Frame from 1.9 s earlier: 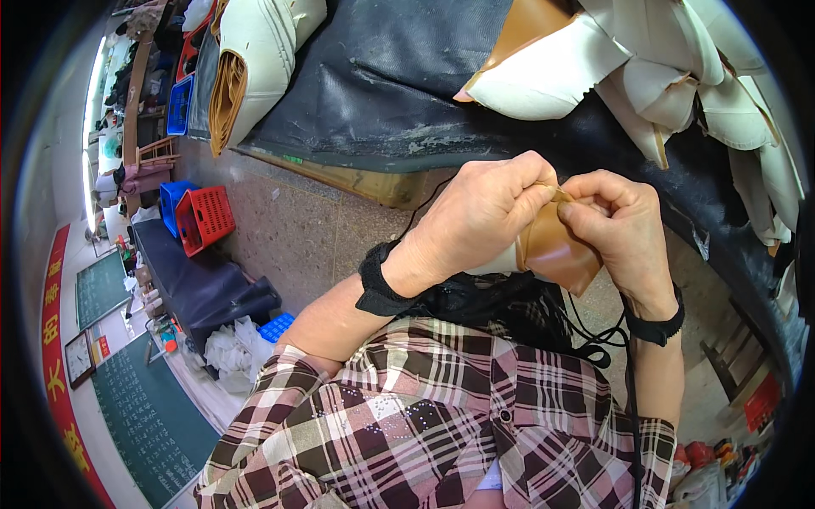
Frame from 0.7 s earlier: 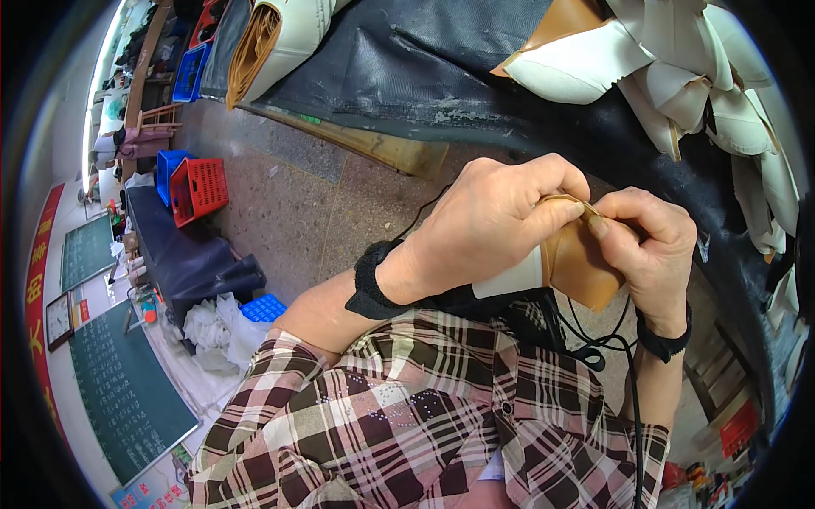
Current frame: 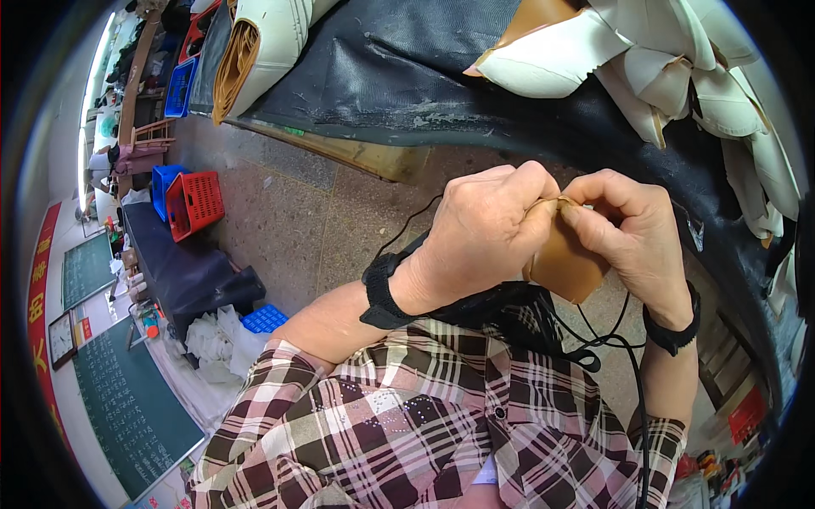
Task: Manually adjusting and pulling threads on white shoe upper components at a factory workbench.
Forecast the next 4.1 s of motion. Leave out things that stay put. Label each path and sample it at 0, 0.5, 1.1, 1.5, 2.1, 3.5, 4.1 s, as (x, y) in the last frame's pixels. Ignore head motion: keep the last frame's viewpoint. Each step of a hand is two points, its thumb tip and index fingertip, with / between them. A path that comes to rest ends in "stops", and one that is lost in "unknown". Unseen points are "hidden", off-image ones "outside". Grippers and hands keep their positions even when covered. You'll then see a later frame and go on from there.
white shoe upper with tan lining: (564, 257) (543, 241) (540, 252) (545, 268) (519, 254) hidden hidden
left hand: (542, 203)/(545, 200) (533, 185)/(532, 189) (540, 203)/(542, 207) (543, 224)/(541, 228) (522, 198)/(515, 195) outside unknown
right hand: (576, 211)/(575, 209) (553, 192)/(558, 186) (555, 211)/(549, 182) (559, 232)/(555, 205) (544, 203)/(549, 174) (594, 209)/(596, 202) (673, 214)/(675, 219)

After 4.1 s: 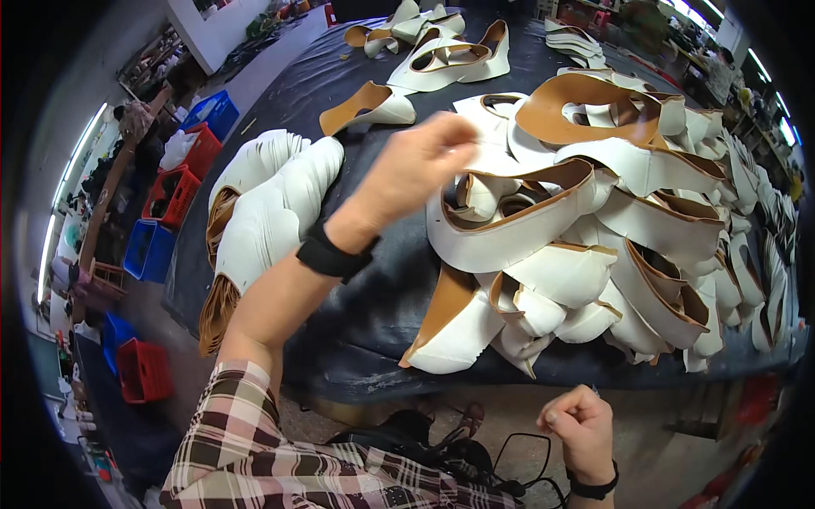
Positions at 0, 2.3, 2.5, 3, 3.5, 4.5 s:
white shoe upper with tan lining: (509, 219) (452, 454) (457, 451) (455, 452) (464, 452) (474, 447)
left hand: (478, 160)/(479, 146) (453, 419)/(459, 418) (451, 421)/(456, 417) (449, 424)/(454, 418) (457, 421)/(458, 416) (463, 424)/(466, 417)
right hand: (541, 416)/(545, 416) (474, 426)/(474, 420) (470, 422)/(470, 416) (466, 419)/(467, 414) (472, 419)/(474, 415) (481, 418)/(490, 416)

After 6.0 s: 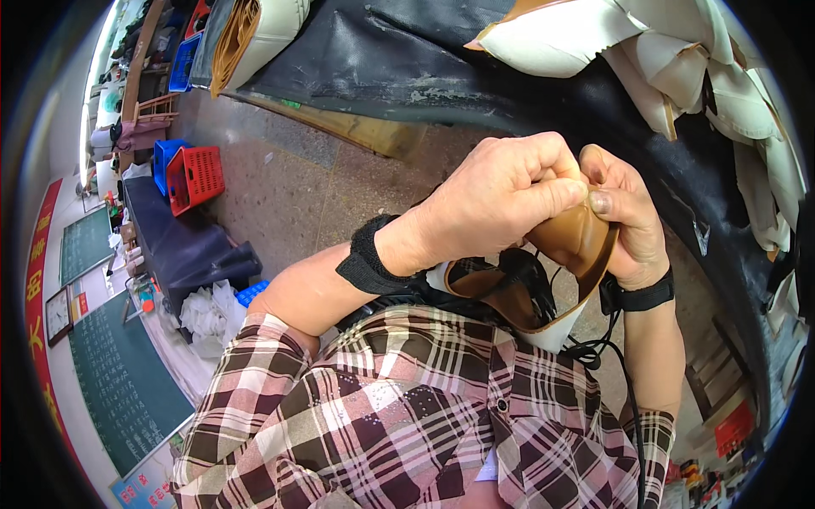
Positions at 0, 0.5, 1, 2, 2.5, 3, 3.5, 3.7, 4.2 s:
white shoe upper with tan lining: (554, 261) (544, 269) (538, 273) (530, 190) (538, 114) hidden hidden hidden hidden
left hand: (573, 193)/(564, 198) (557, 215)/(552, 213) (542, 198)/(535, 195) (425, 131)/(408, 79) outside outside unknown
right hand: (590, 196)/(596, 178) (581, 225)/(581, 183) (563, 193)/(568, 203) (449, 108)/(465, 82) outside unknown

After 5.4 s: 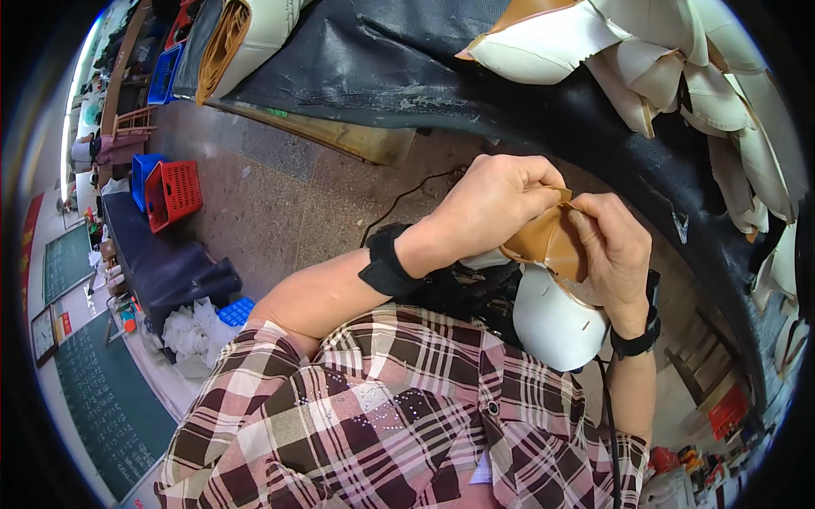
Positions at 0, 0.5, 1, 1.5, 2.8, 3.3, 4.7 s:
white shoe upper with tan lining: (550, 270) (549, 263) (556, 266) (564, 274) (563, 279) (559, 270) (570, 278)
left hand: (553, 195)/(553, 194) (547, 188)/(550, 189) (555, 197)/(560, 192) (554, 204)/(560, 201) (557, 207)/(554, 205) (558, 200)/(550, 207) (568, 211)/(556, 211)
right hand: (572, 215)/(578, 206) (566, 196)/(570, 194) (575, 198)/(578, 199) (578, 210)/(589, 205) (572, 208)/(584, 206) (570, 210)/(578, 194) (580, 219)/(582, 194)

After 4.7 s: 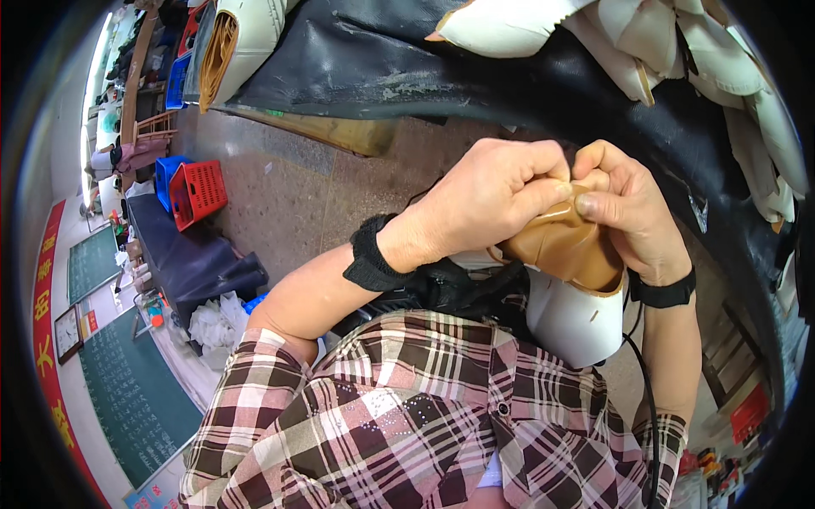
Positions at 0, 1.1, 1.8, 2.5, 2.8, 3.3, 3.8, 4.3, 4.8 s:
white shoe upper with tan lining: hidden hidden hidden hidden outside (565, 189) (570, 173) (540, 193) (542, 213)
left hand: (567, 189)/(554, 191) outside unknown
right hand: (581, 198)/(584, 171) outside (547, 74)/(553, 41) (620, 181)/(637, 128) unknown

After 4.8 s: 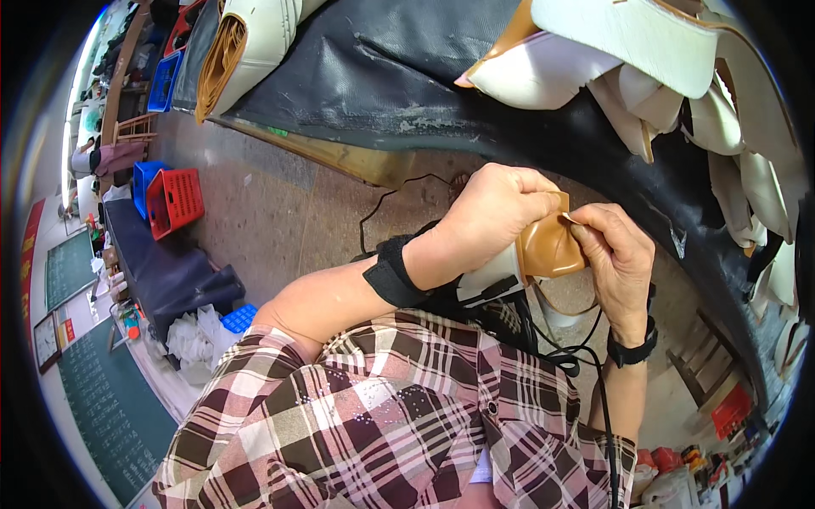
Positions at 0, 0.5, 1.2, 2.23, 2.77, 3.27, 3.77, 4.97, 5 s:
white shoe upper with tan lining: (541, 252) (555, 267) (561, 266) (548, 270) (545, 278) (546, 294) (542, 301) (545, 260) (545, 257)
left hand: (555, 199)/(561, 202) (557, 222)/(562, 215) (564, 220)/(565, 215) (559, 224)/(566, 221) (555, 229)/(547, 231) (562, 247)/(556, 255) (564, 253)/(554, 267) (553, 214)/(539, 216) (547, 217)/(535, 219)
right hand: (577, 224)/(580, 211) (581, 227)/(583, 221) (585, 223)/(586, 216) (580, 221)/(589, 222) (566, 238)/(576, 226) (575, 257)/(587, 237) (576, 265)/(557, 229) (558, 214)/(553, 194) (555, 216)/(551, 197)

